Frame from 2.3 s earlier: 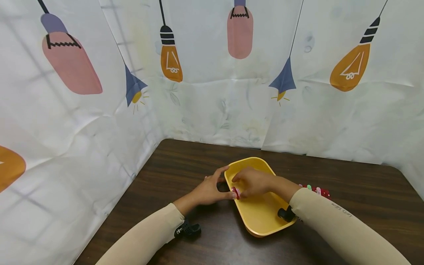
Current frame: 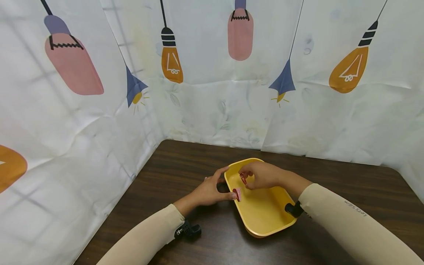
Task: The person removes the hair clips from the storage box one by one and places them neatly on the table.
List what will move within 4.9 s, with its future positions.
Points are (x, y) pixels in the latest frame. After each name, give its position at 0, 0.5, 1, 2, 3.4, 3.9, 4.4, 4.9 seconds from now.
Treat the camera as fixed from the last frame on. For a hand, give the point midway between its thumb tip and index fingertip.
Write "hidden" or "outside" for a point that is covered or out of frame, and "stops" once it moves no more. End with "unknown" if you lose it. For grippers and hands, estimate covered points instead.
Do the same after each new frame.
red hair clip: (243, 179) (252, 172) (260, 171) (283, 173) (314, 176) (322, 179) (329, 185) (333, 192)
right hand: (237, 183) (246, 176) (254, 175) (276, 175) (309, 178) (318, 181) (324, 186) (328, 194)

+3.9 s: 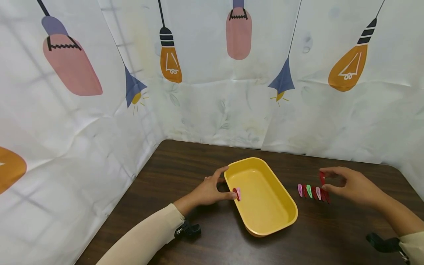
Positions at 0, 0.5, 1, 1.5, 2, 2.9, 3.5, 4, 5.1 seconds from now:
red hair clip: (322, 178) (329, 184) (333, 191) (332, 197) stops
right hand: (318, 180) (324, 185) (328, 194) (327, 198) (327, 200) (320, 184) (301, 177) (287, 174) (257, 171)

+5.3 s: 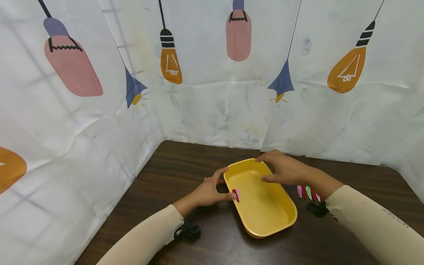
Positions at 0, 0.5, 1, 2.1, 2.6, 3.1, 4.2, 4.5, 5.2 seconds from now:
red hair clip: (235, 194) (235, 194) (235, 194) (235, 194) (236, 194) (236, 194) (238, 183) (242, 179) (259, 172)
right hand: (253, 172) (244, 171) (235, 175) (229, 195) (229, 200) (229, 200) (231, 188) (234, 184) (252, 176)

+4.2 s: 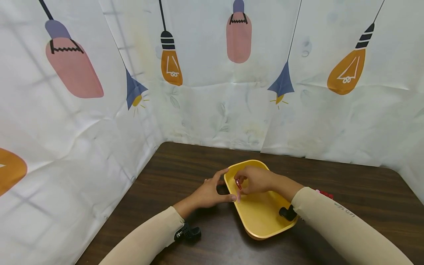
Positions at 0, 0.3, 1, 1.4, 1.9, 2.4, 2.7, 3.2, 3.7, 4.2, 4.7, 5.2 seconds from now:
red hair clip: (239, 184) (242, 180) (259, 173) (270, 175) (282, 178) (290, 181) (294, 184) (295, 190) stops
right hand: (231, 189) (235, 185) (252, 177) (263, 178) (276, 181) (285, 184) (288, 187) (288, 192) (289, 195) (289, 183) (279, 176) (266, 173)

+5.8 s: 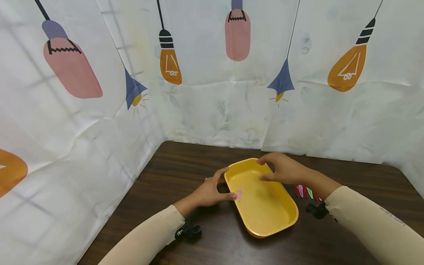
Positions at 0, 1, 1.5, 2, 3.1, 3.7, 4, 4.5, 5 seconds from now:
right hand: (253, 172) (238, 173) (233, 184) (232, 191) (233, 199) (234, 199) (236, 201) (234, 199) (231, 198)

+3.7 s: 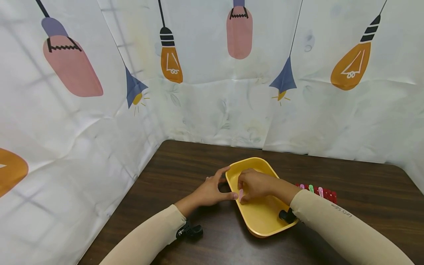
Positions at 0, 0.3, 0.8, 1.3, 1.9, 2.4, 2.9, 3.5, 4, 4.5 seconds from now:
pink hair clip: (241, 195) (241, 196) (239, 193) (238, 193) (239, 193) (244, 181) (253, 174) (271, 173) (288, 176) (304, 178)
right hand: (236, 198) (238, 200) (236, 199) (232, 197) (233, 198) (237, 185) (245, 179) (265, 176) (281, 178) (298, 180)

